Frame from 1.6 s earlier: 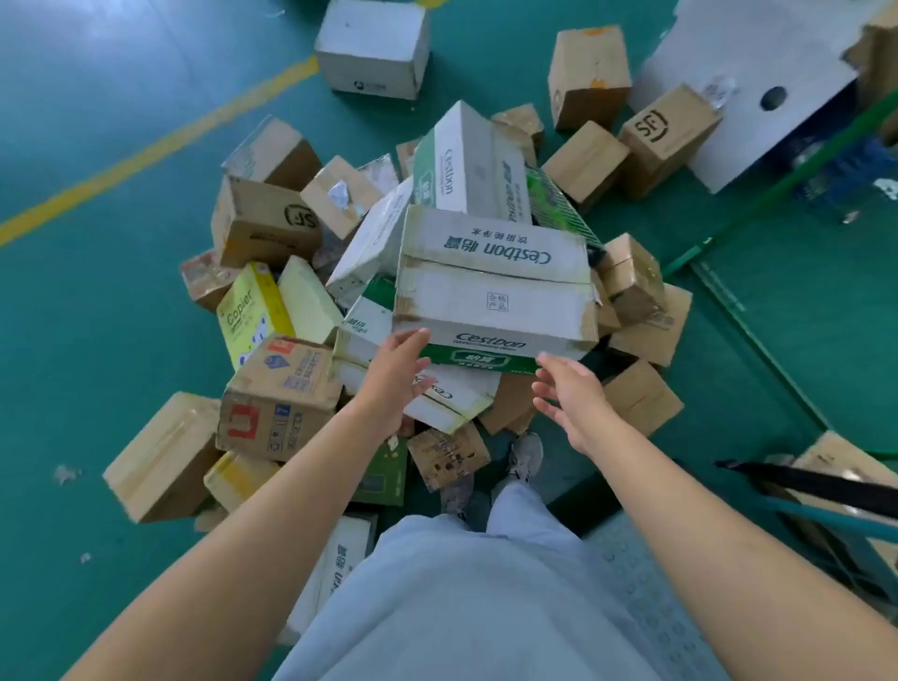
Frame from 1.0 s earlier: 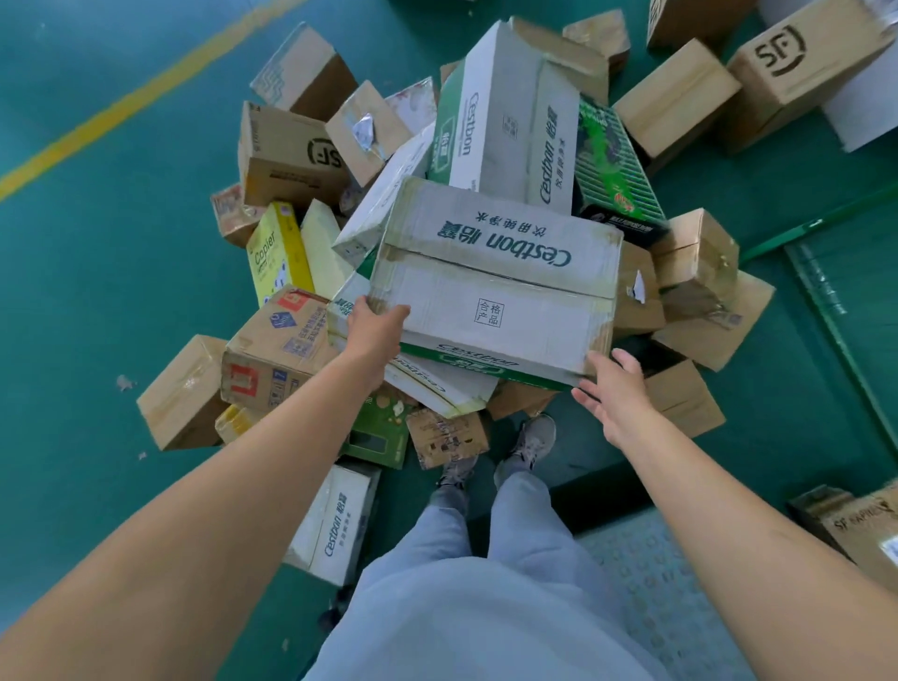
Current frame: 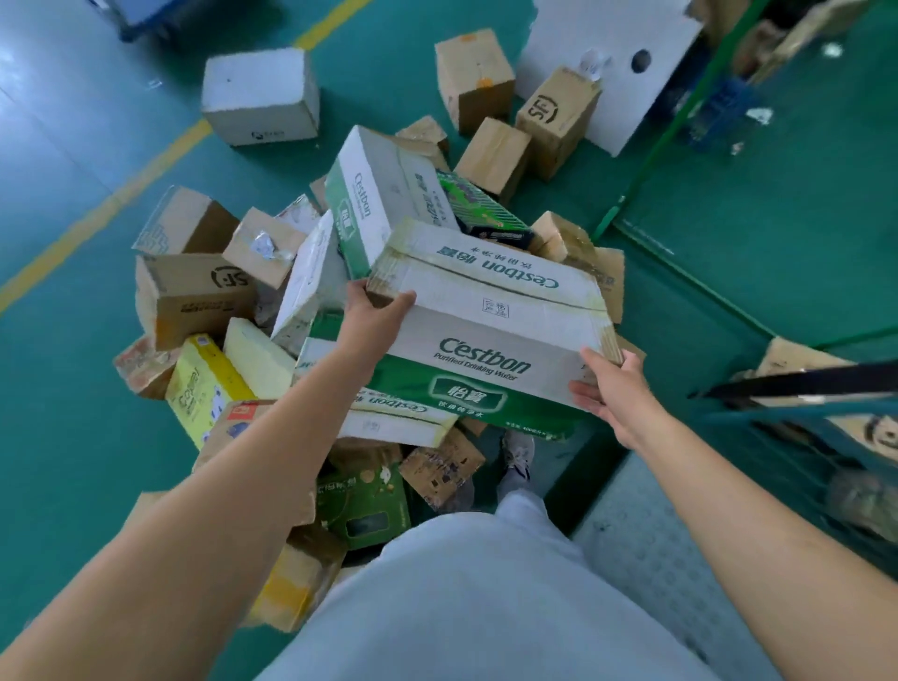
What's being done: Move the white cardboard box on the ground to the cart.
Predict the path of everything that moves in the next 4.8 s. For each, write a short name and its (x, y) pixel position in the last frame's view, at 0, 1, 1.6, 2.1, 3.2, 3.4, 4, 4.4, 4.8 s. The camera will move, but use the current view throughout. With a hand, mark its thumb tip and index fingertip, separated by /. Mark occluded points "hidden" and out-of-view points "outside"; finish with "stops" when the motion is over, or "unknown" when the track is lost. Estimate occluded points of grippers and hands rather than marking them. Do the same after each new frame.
white and green Cestbon box: (488, 334) outside outside (844, 640) (876, 680) outside outside stops
left hand: (410, 289)/(370, 284) outside/(841, 628) outside (849, 639)/(824, 631) outside outside outside outside (825, 590)/(809, 573)
right hand: (581, 347)/(601, 350) outside outside outside outside outside outside outside (873, 647)/(868, 634)

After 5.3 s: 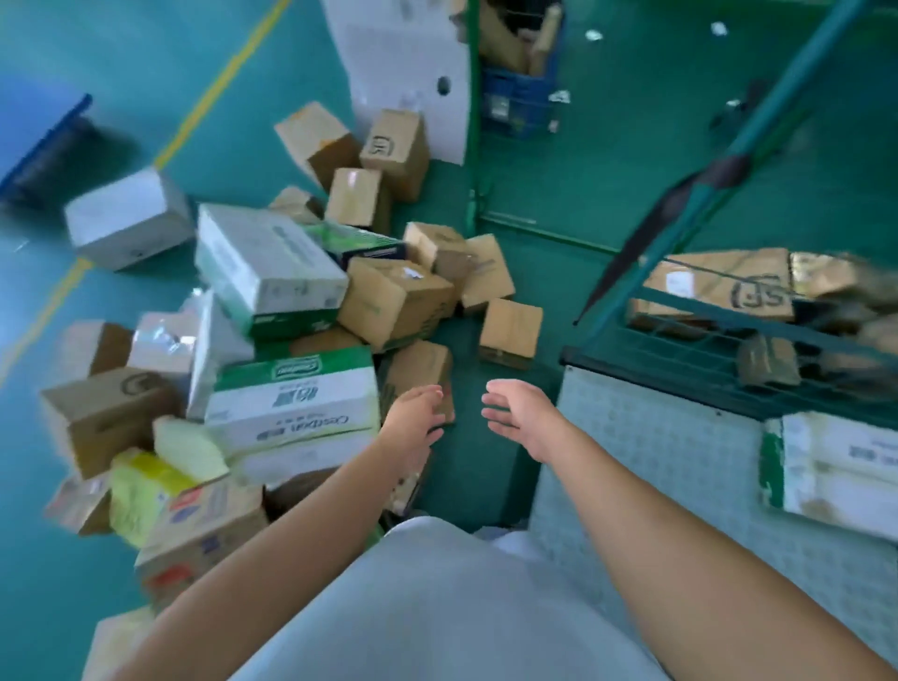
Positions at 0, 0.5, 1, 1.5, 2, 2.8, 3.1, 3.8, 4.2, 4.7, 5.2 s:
white and green Cestbon box: (292, 414) (292, 414) (292, 414) (290, 392) (285, 399) (348, 400) (471, 403) (719, 531) (749, 558) (824, 597) (834, 581)
left hand: (437, 397)/(444, 392) (281, 450)/(287, 444) (240, 444)/(245, 444) (236, 412)/(208, 425) (218, 426)/(185, 442) (261, 387)/(243, 381) (402, 361)/(382, 351) (697, 444)/(673, 415) (722, 479)/(716, 450) (743, 522)/(738, 509) (769, 533)/(766, 518)
right hand: (488, 386)/(486, 388) (324, 412)/(323, 418) (321, 392)/(327, 400) (352, 386)/(364, 382) (345, 394)/(348, 396) (414, 404)/(423, 415) (554, 438)/(555, 454) (874, 635)/(843, 642) outside/(871, 649) outside (767, 605)/(751, 626)

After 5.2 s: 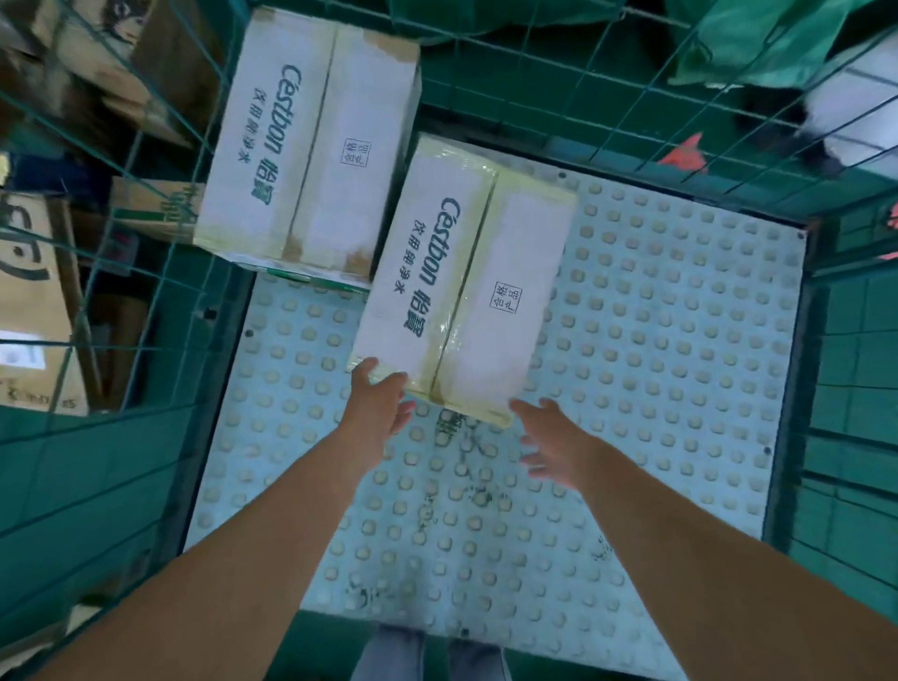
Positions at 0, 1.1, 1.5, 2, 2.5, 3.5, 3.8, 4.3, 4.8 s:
white and green Cestbon box: (464, 278) (476, 197) stops
left hand: (404, 376)/(384, 360) (407, 339)/(380, 306) (325, 543)/(308, 495) unknown
right hand: (510, 401)/(538, 402) (484, 348)/(506, 343) (402, 534)/(408, 501) outside unknown

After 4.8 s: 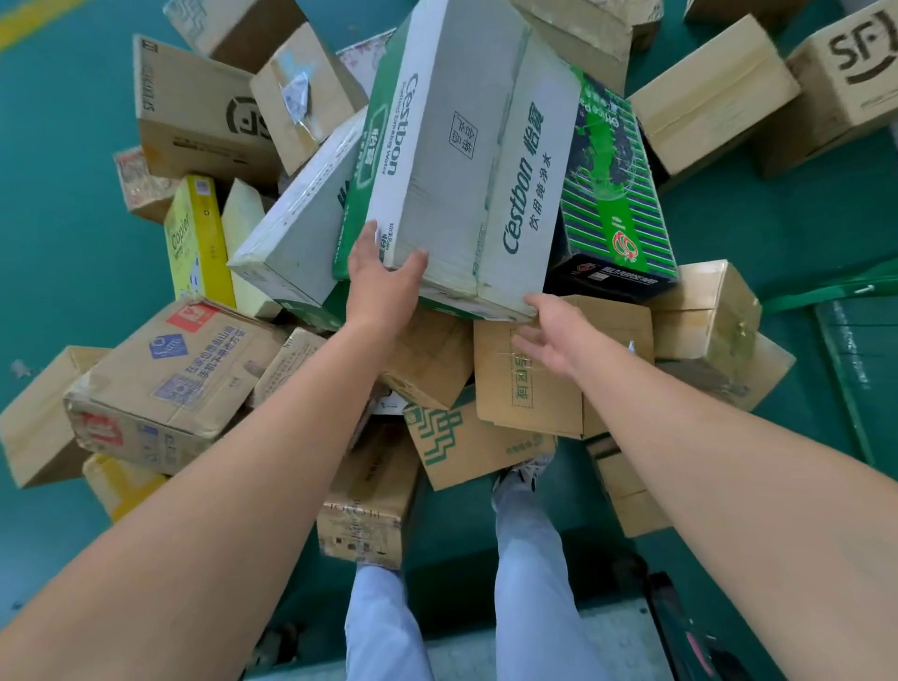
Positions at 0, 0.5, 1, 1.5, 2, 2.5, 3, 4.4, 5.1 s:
white and green Cestbon box: (460, 154) (456, 160) (367, 401) outside outside outside outside outside outside
left hand: (422, 246)/(370, 219) (366, 256)/(333, 239) (82, 566)/(181, 494) outside outside outside outside outside outside
right hand: (523, 301)/(525, 302) (489, 309)/(517, 312) (365, 608)/(448, 575) outside outside outside outside outside outside

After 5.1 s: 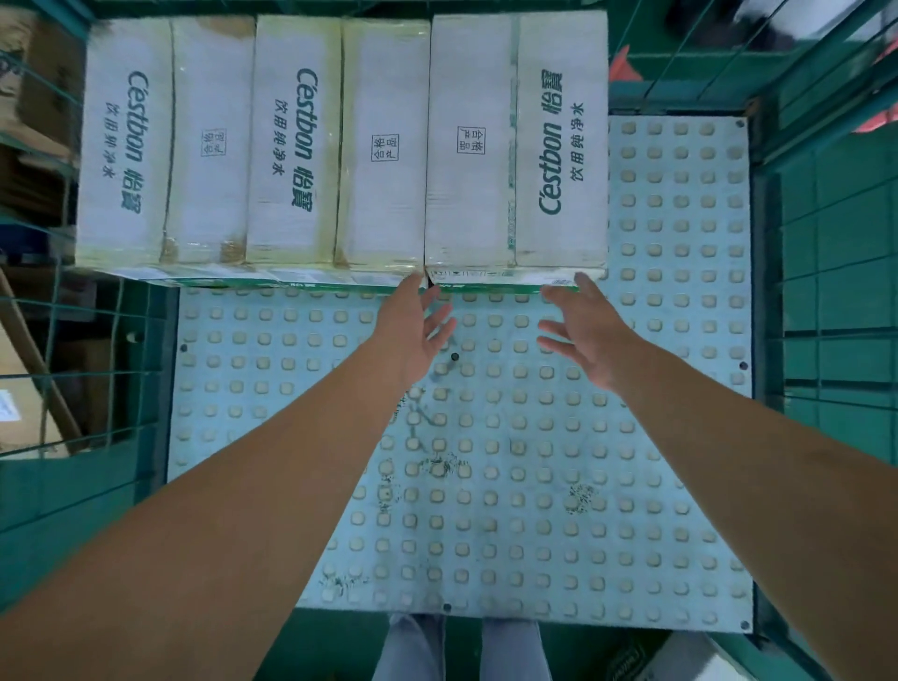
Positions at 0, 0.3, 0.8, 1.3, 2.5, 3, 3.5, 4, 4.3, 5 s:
left hand: (423, 277)/(427, 282) (382, 346)/(395, 348) outside unknown
right hand: (546, 289)/(576, 273) (504, 348)/(504, 341) outside unknown

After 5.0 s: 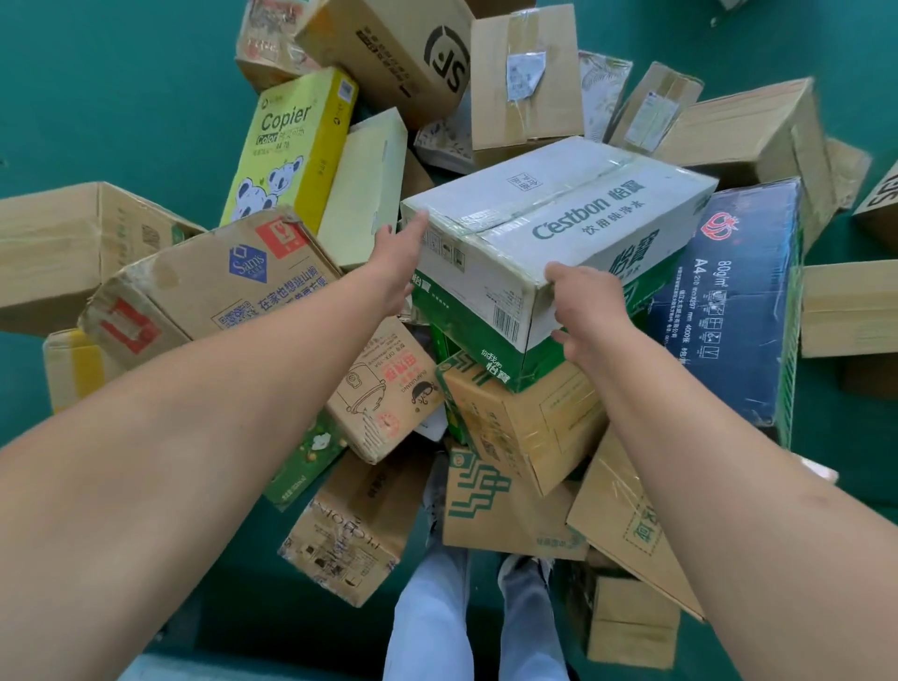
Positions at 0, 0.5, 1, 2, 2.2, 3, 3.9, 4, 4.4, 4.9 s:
white and green Cestbon box: (554, 253) (569, 258) (568, 529) hidden hidden hidden outside outside outside outside
left hand: (427, 210)/(402, 230) (469, 222)/(432, 231) (430, 634)/(315, 605) unknown
right hand: (554, 288)/(554, 295) (602, 331)/(588, 344) (716, 650)/(667, 606) unknown

